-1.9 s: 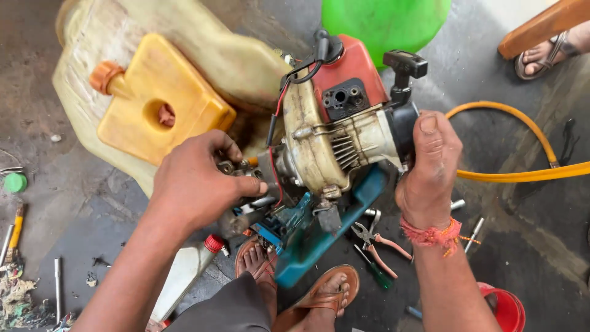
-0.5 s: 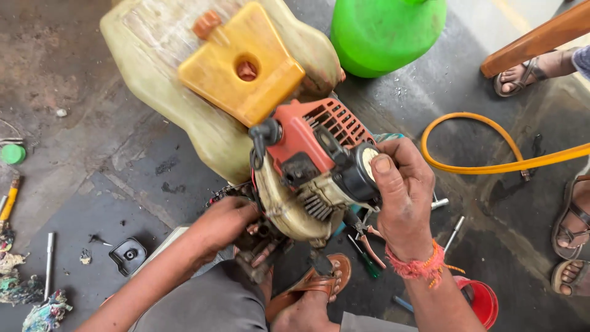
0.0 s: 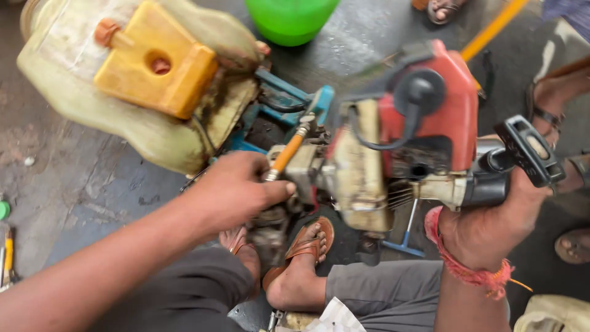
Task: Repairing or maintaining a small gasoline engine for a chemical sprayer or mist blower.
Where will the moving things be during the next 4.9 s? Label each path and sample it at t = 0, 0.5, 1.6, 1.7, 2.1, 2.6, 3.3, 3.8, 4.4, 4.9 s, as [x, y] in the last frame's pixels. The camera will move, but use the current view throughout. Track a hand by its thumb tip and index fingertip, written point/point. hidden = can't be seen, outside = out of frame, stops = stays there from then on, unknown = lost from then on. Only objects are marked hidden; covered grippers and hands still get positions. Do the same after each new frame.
small engine with red cover and pump: [387, 152] [376, 186] [368, 204] [368, 204] [366, 206] [364, 208] [365, 203] [360, 197] stops
yellow sprayer tank with blue frame: [157, 88] [157, 88] [157, 88] [157, 88] [157, 88] [157, 88] [157, 88] [157, 88] [171, 101] [161, 91]
left hand: [294, 188]/[264, 191] [349, 190]/[332, 187] [332, 205]/[322, 199] [332, 205]/[322, 199] [330, 206]/[322, 201] [333, 205]/[324, 200] [338, 205]/[326, 196] [94, 32]/[96, 22] [85, 76]/[113, 88] [55, 32]/[53, 22]
right hand: [528, 164]/[505, 150] [439, 183]/[433, 184] [360, 148]/[359, 149] [357, 147]/[358, 147] [348, 154]/[347, 151] [347, 160]/[344, 156] [463, 231]/[459, 220] [422, 173]/[423, 155] [258, 94]/[268, 79] [247, 62]/[242, 61]

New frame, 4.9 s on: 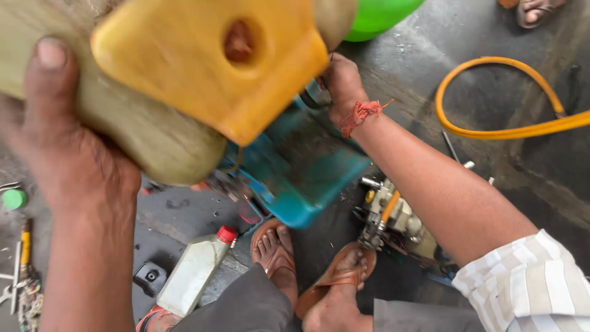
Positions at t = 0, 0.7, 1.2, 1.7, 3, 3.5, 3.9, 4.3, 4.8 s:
small engine with red cover and pump: [406, 226] [406, 226] [406, 226] [406, 226] [406, 226] [403, 212] [408, 236] [463, 242] [439, 232]
yellow sprayer tank with blue frame: [203, 83] [219, 79] [230, 212] stops
T-handle socket wrench with blue grip: [441, 279] [441, 279] [441, 279] [465, 240] hidden [413, 250] [382, 225] [344, 241] [339, 255]
left hand: [62, 70]/[61, 30] [217, 148]/[131, 107] unknown
right hand: [318, 57]/[310, 51] [344, 111]/[341, 84] outside [461, 307]/[461, 285] unknown

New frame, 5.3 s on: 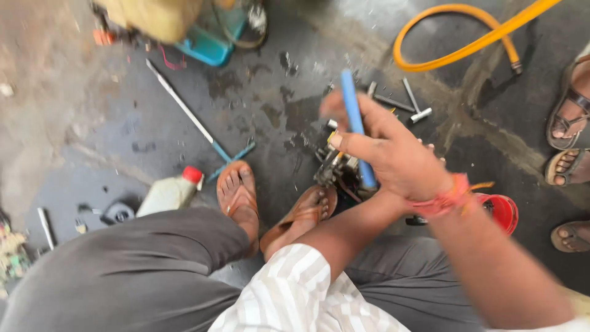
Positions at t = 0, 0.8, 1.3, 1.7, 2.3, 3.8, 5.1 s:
small engine with red cover and pump: [348, 166] [397, 182] stops
T-handle socket wrench with blue grip: [356, 129] [329, 163] [341, 156] [331, 147] [318, 148] [279, 161] [423, 186]
left hand: [437, 176]/[439, 155] [330, 176]/[325, 141] [331, 177]/[330, 172] [328, 173]/[325, 163] [327, 177]/[322, 170] [320, 189]/[319, 176] [285, 199]/[278, 184]
right hand: [332, 145]/[323, 118] [356, 153]/[339, 138] [344, 130]/[321, 142] [328, 167]/[342, 149] [328, 156]/[325, 156] [294, 197]/[297, 158] [441, 167]/[421, 154]

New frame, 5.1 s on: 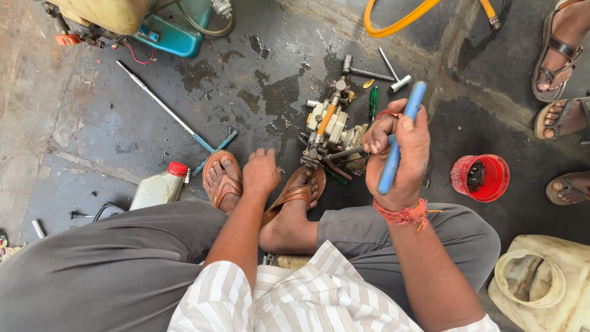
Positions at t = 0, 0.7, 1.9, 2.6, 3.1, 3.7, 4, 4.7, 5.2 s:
small engine with red cover and pump: [343, 136] [337, 128] [337, 122] [375, 146] [369, 151] stops
T-handle socket wrench with blue grip: [396, 140] [375, 108] [365, 138] [351, 120] [335, 116] [330, 112] [335, 112] [320, 119] [323, 107]
left hand: [276, 172]/[270, 157] [321, 167]/[315, 133] [333, 162]/[305, 121] [329, 162]/[321, 124] [326, 147]/[328, 139] [324, 147]/[325, 135] [324, 151]/[325, 141] [321, 152]/[319, 137] [312, 167]/[312, 139]
right hand: [413, 119]/[395, 108] [399, 77]/[392, 76] [357, 110]/[363, 98] [322, 138]/[328, 127] [337, 142]/[343, 111] [330, 136]/[342, 109] [337, 130]/[333, 112] [335, 128]/[330, 117] [335, 127]/[325, 114]

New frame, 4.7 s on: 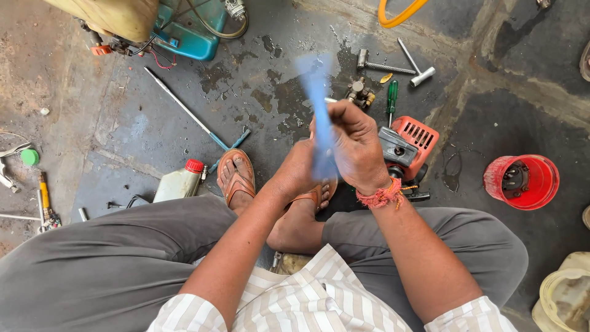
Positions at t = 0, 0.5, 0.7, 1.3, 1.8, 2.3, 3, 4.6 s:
small engine with red cover and pump: [396, 148] [396, 148] [396, 148] [396, 148] [396, 148] [379, 144] [385, 146] [371, 144]
T-handle socket wrench with blue grip: [322, 118] [327, 105] [330, 111] [460, 85] [375, 15] outside outside outside
left hand: [330, 150]/[328, 135] [325, 165]/[324, 137] [326, 162]/[328, 143] [316, 153]/[314, 149] [290, 173]/[279, 166] [348, 104]/[330, 80] [361, 100]/[340, 73] [355, 105]/[342, 75]
right hand: [328, 128]/[325, 117] [329, 126]/[320, 114] [326, 131]/[321, 110] [557, 33]/[471, 32] outside outside outside [287, 2]/outside

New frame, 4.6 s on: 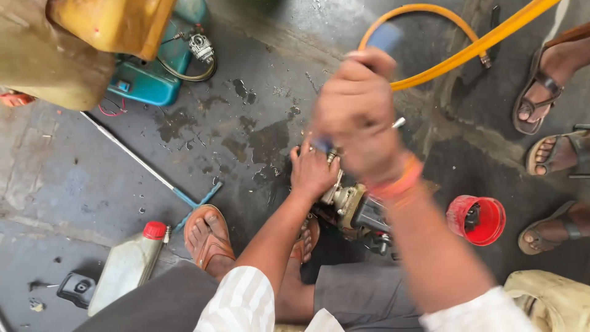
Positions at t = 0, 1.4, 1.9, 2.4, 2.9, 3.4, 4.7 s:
T-handle socket wrench with blue grip: [350, 97] [315, 98] [325, 102] [338, 109] [330, 117] [347, 107] [435, 131]
left hand: [340, 168]/[326, 136] [332, 132]/[334, 127] [331, 139]/[333, 134] [330, 140]/[329, 125] [330, 147]/[326, 136] [327, 151]/[325, 139] [262, 221]/[258, 215]
right hand: [309, 122]/[327, 107] [328, 135]/[343, 87] [329, 104]/[311, 93] [339, 102]/[324, 91] [345, 105]/[331, 101] [336, 109]/[328, 101] [467, 115]/[427, 144]

